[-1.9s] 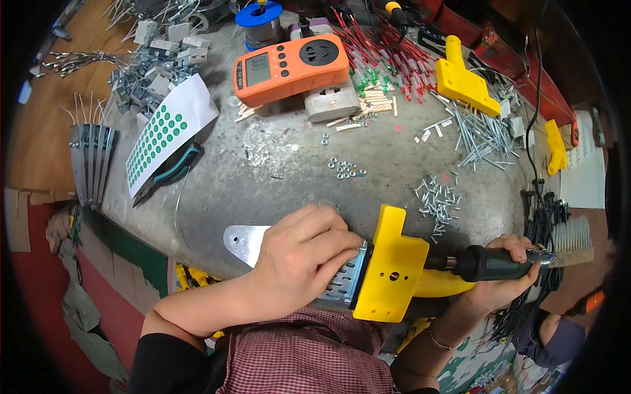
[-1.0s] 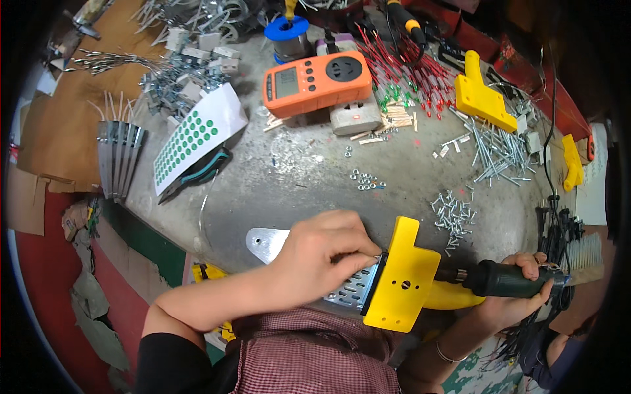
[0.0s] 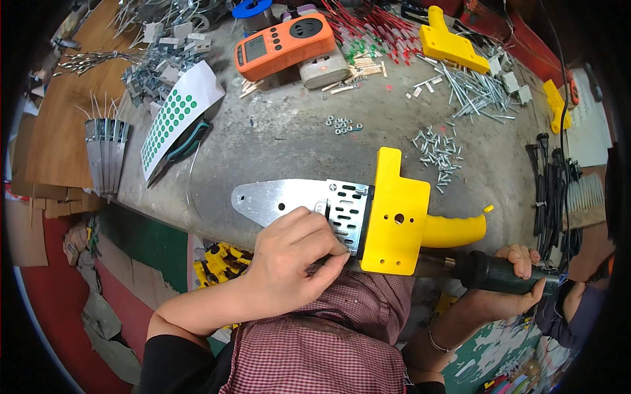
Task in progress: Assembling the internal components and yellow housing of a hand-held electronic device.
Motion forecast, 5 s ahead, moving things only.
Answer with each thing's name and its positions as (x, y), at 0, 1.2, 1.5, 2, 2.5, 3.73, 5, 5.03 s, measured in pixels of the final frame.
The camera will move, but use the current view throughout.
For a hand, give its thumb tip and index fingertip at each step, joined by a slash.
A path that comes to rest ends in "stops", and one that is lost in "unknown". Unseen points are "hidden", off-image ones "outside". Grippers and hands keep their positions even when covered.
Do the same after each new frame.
yellow housing with metal heating plate: (372, 218) (365, 228) (372, 215) (359, 257) (344, 223) (333, 223) (354, 225) (353, 223)
dark green electric screwdriver: (501, 275) (486, 278) (521, 249) (543, 205) stops
indicator LED with red and black wires: hidden (381, 167) hidden hidden hidden hidden (379, 230) (380, 222)
left hand: (338, 256)/(335, 255) (344, 263)/(344, 258) (337, 257)/(341, 220) (281, 276)/(262, 220) (314, 260)/(320, 198) (304, 260)/(305, 213) (330, 279)/(337, 184) (330, 278)/(336, 183)
right hand: (543, 281)/(536, 259) (529, 275)/(520, 261) (553, 244)/(542, 212) (465, 277)/(470, 264) (401, 59)/(407, 61) (407, 119)/(405, 113) (383, 208)/(374, 192) (385, 211)/(374, 193)

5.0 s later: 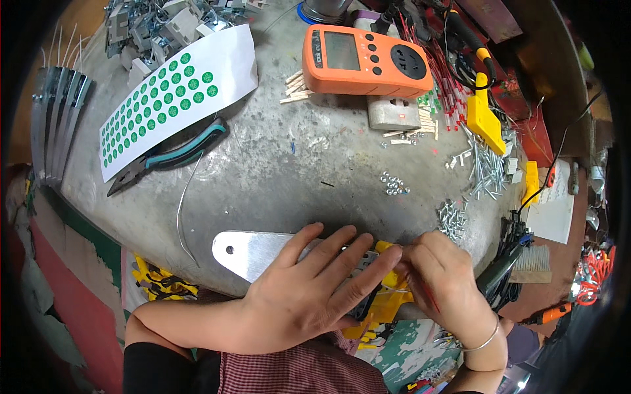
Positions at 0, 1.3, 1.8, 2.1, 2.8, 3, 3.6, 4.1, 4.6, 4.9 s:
yellow housing with metal heating plate: (373, 276) (376, 280) (373, 281) (388, 297) (399, 312) (404, 311) (365, 284) (371, 290) (380, 294) (383, 291)
indicator LED with red and black wires: (404, 283) (413, 270) (410, 270) (375, 327) (360, 335) (346, 351) (393, 237) (394, 234) (396, 230) (397, 228)
indicator LED with red and black wires: (426, 293) (429, 281) (428, 282) (413, 341) (408, 342) (413, 315) (420, 245) (406, 231) (425, 248) (426, 238)
left hand: (347, 326)/(383, 250) (353, 326)/(382, 258) (346, 323)/(375, 250) (375, 342)/(415, 273) (412, 325)/(437, 288) (421, 329)/(434, 299) (388, 239)/(403, 220) (391, 251)/(422, 197) (409, 283)/(421, 265) (413, 275)/(424, 269)
right hand: (407, 271)/(407, 258) (412, 263)/(415, 258) (416, 278)/(424, 254) (427, 324)/(442, 307) (439, 319)/(445, 310) (431, 329)/(444, 319) (415, 270)/(428, 261) (386, 257)/(396, 251) (425, 280)/(431, 274) (431, 282)/(428, 277)

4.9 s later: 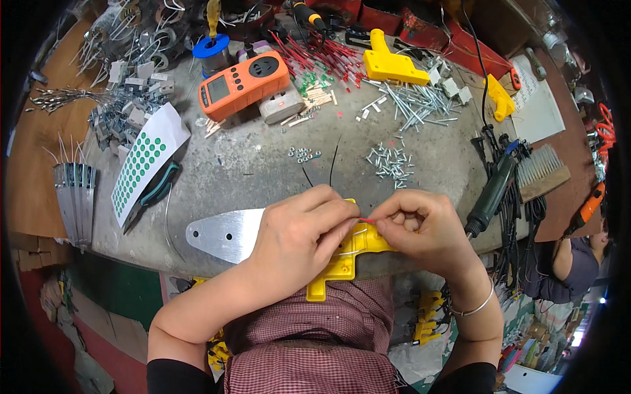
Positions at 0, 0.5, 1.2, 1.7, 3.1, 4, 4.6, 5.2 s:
yellow housing with metal heating plate: (315, 242) (309, 244) (315, 244) (314, 247) (302, 244) (307, 241) stops
indicator LED with red and black wires: (311, 187) (321, 198) hidden hidden (317, 209) (326, 218) stops
indicator LED with red and black wires: (330, 182) (336, 196) stops
left hand: (349, 223)/(354, 213) (324, 225)/(327, 217) (338, 241)/(339, 227) (328, 236)/(335, 227) (304, 195)/(295, 173) (330, 257)/(344, 243) (336, 258)/(348, 252) (333, 256)/(343, 251)
right hand: (381, 226)/(378, 224) (361, 241)/(360, 233) (359, 230)/(363, 225) (352, 225)/(356, 240) (355, 284)/(363, 277) (368, 262)/(362, 247) (356, 260)/(358, 259) (356, 272)/(356, 268)

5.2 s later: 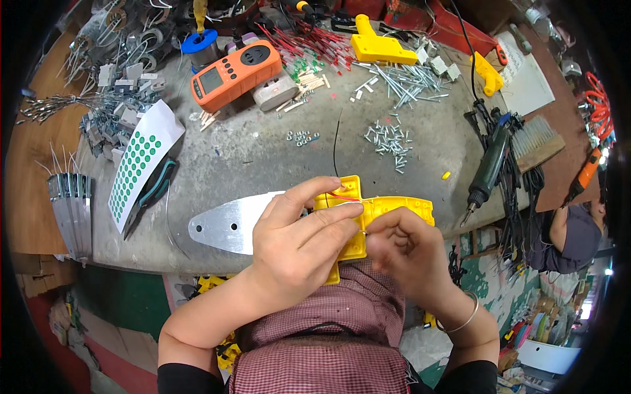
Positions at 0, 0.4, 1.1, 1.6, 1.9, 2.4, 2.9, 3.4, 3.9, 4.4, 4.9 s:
black power cord: hidden hidden (529, 199) (560, 163) (590, 197) (476, 152) (471, 161) (469, 164) (469, 163) (470, 165) (476, 172)
sheet of green round stickers: (142, 160) (142, 160) (142, 160) (142, 160) (142, 160) (142, 160) (142, 160) (142, 160) (151, 171) (157, 165) (157, 165)
bunch of white insulating sleeves: (209, 119) (209, 119) (209, 119) (209, 119) (209, 119) (209, 119) (209, 119) (220, 121) (248, 150) stops
left hand: (341, 234)/(351, 227) (339, 233)/(348, 225) (297, 279)/(271, 205) (286, 256)/(254, 190) (429, 287)/(466, 227) (367, 279)/(369, 266) (363, 306)/(369, 284) (222, 139)/(217, 111) (232, 159)/(232, 150) (273, 177)/(278, 166) (344, 228)/(339, 219)
right hand: (366, 248)/(366, 244) (364, 234)/(361, 245) (516, 160)/(516, 163) (563, 161)/(560, 159) unknown

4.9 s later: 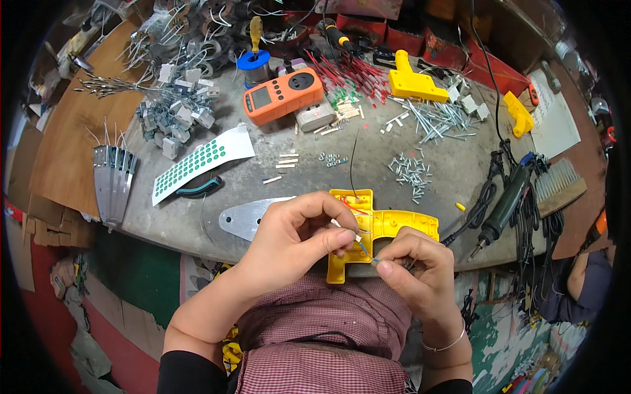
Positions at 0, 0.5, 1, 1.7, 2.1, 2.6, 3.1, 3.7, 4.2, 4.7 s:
black power cord: (480, 205) (485, 206) (487, 207) (488, 207) (490, 207) (493, 207) (493, 208) (486, 207) (478, 207) (474, 205)
white insulating sleeve: (346, 230) (353, 252) (357, 262) (364, 281) hidden hidden hidden (375, 265) (386, 294) hidden
left hand: (353, 238)/(350, 230) (360, 256)/(356, 252) (365, 269)/(360, 262) (361, 286)/(360, 277) (348, 277)/(360, 273) (352, 284)/(365, 279) (350, 275)/(363, 272) (364, 272)/(366, 265) (351, 295)/(364, 286) (348, 253)/(358, 234)
right hand: (377, 266)/(382, 263) (358, 289)/(379, 300) (355, 292)/(375, 300) (356, 294)/(376, 298) (358, 284)/(370, 288) (358, 293)/(372, 294) (379, 289)/(386, 281) (381, 279)/(392, 272) (373, 303)/(383, 289) (405, 257)/(403, 255)

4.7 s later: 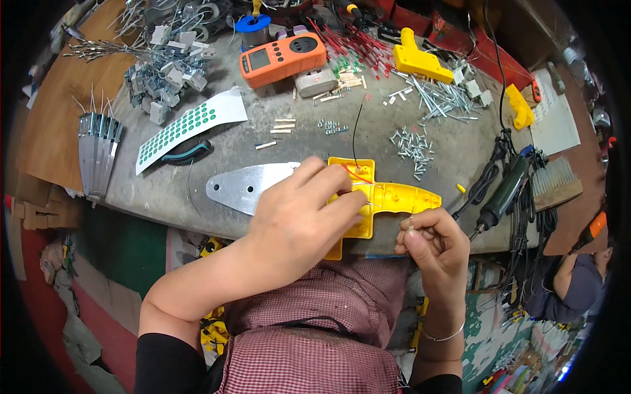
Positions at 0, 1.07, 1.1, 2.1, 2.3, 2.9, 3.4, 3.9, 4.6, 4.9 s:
black power cord: (482, 185) (464, 173) (465, 171) (471, 172) (472, 171) (473, 176) (482, 174) (488, 175) stops
indicator LED with red and black wires: (355, 156) (355, 156) (355, 156) (355, 156) (355, 156) (355, 156) (355, 156) (355, 156) (393, 185) (400, 188)
white insulating sleeve: hidden hidden hidden hidden hidden hidden (386, 231) (376, 251) (380, 236) hidden
left hand: (346, 228)/(359, 207) (363, 218)/(371, 207) (361, 218)/(369, 208) (353, 224)/(363, 212) (354, 227)/(366, 216) (354, 226)/(367, 215) (338, 223)/(353, 208) (348, 148)/(347, 131) (381, 197)/(387, 186) (387, 201)/(393, 190)
right hand: (408, 235)/(406, 233) (384, 204)/(386, 214) (383, 205)/(385, 213) (376, 226)/(378, 219) (380, 228)/(383, 217) (366, 263)/(380, 245) (387, 238)/(391, 215) (424, 232)/(435, 226) (416, 198)/(415, 183) (411, 199)/(417, 196)

